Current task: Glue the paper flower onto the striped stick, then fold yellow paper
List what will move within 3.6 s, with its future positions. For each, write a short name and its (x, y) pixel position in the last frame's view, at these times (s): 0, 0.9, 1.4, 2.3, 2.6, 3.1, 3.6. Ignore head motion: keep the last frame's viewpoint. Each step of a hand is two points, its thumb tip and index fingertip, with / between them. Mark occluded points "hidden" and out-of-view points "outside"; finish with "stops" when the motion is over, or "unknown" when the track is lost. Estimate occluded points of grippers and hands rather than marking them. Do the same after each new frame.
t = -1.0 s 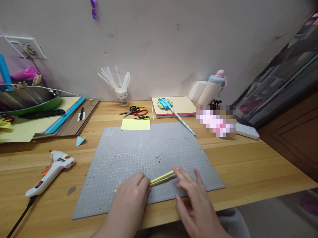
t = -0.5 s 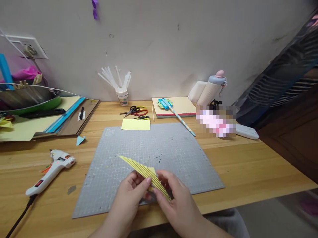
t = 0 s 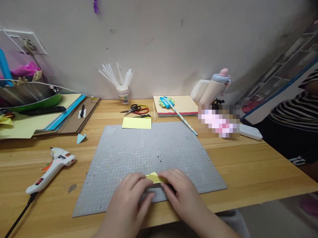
pleated yellow paper: (154, 178) (153, 182) (153, 186) (154, 183) stops
left hand: (148, 196)/(154, 190) (149, 185)/(150, 189) (146, 186)/(150, 189) (145, 186)/(151, 189) (148, 183)/(152, 187) (148, 195)/(154, 187) (151, 193)/(156, 187)
right hand: (165, 184)/(158, 179) (159, 184)/(154, 185) (160, 184)/(157, 189) (160, 183)/(154, 184) (159, 194)/(151, 188) (158, 198)/(150, 192) (160, 183)/(156, 186)

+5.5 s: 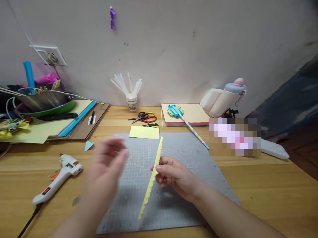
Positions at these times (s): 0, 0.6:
left hand: (126, 151)/(124, 145) (158, 175)/(152, 172)
right hand: (154, 168)/(154, 171) (153, 173)/(156, 177)

